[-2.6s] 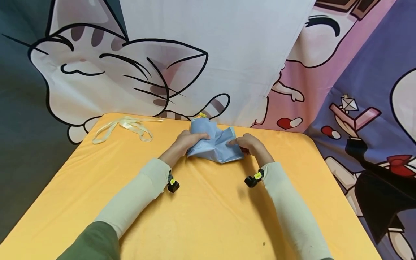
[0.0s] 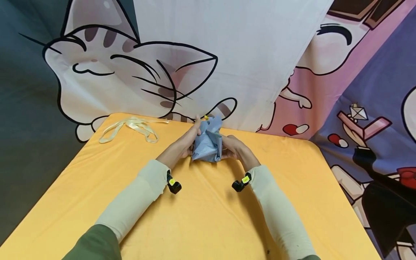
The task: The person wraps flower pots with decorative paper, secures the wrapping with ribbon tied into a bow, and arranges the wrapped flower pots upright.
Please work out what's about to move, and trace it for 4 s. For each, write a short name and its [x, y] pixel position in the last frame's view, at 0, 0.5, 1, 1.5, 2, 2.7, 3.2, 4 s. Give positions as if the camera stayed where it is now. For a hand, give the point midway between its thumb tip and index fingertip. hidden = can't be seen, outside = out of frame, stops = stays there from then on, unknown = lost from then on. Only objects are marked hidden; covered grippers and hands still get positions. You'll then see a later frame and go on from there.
left hand: [203, 125] [206, 136] [204, 138] [201, 139] [201, 138] [203, 139] [201, 137] [175, 128]
right hand: [213, 140] [212, 139] [211, 134] [205, 134] [203, 135] [204, 138] stops

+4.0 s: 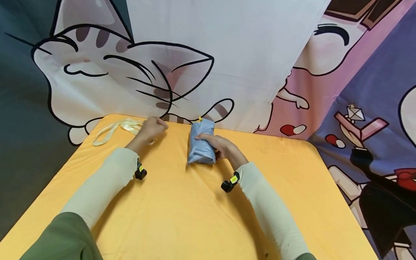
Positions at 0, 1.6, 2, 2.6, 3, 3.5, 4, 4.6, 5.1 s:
cream satin ribbon: [128, 126] [160, 133] [154, 134] [180, 135] [209, 105] [183, 125] [158, 126] stops
left hand: [171, 129] [228, 109] [242, 120] [190, 132] [208, 104] [190, 117] [194, 139] [192, 143] [192, 144]

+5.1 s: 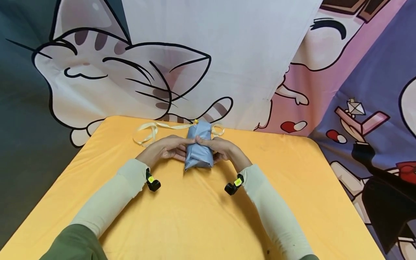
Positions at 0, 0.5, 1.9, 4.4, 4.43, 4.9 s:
cream satin ribbon: [159, 126] hidden [178, 131] [187, 132] [187, 133] [185, 139]
left hand: [192, 143] [191, 144] [192, 145] [187, 132] [187, 132] [187, 151]

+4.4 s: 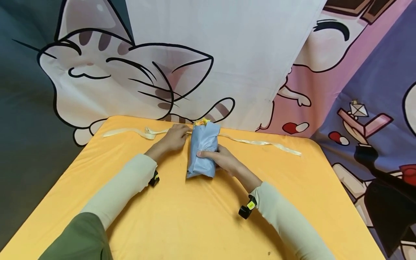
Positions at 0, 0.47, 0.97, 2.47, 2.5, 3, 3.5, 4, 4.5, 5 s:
cream satin ribbon: [189, 133] [186, 139] hidden [186, 144] [186, 144] [236, 144] [204, 135] stops
left hand: [189, 133] [189, 151] unknown
right hand: [200, 151] [199, 150] [199, 150] [201, 148] [200, 148] [203, 143] [200, 145] [201, 144] [202, 143] [217, 137]

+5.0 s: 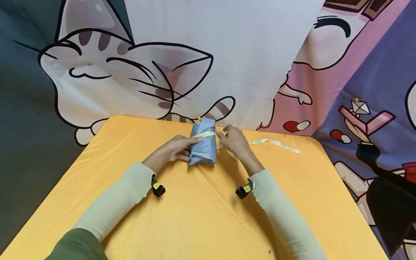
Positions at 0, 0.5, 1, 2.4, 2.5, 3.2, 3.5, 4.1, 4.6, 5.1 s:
right hand: [217, 136] [229, 133] [253, 149] [275, 147] [272, 143] [229, 112] [181, 108] [213, 152] [200, 146] [200, 146]

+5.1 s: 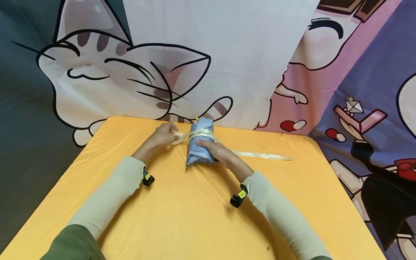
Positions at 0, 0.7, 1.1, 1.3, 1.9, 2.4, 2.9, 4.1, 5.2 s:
right hand: [198, 146] [199, 147] [198, 147] [198, 146] [199, 147] [199, 147] [199, 147] [208, 133] [212, 138]

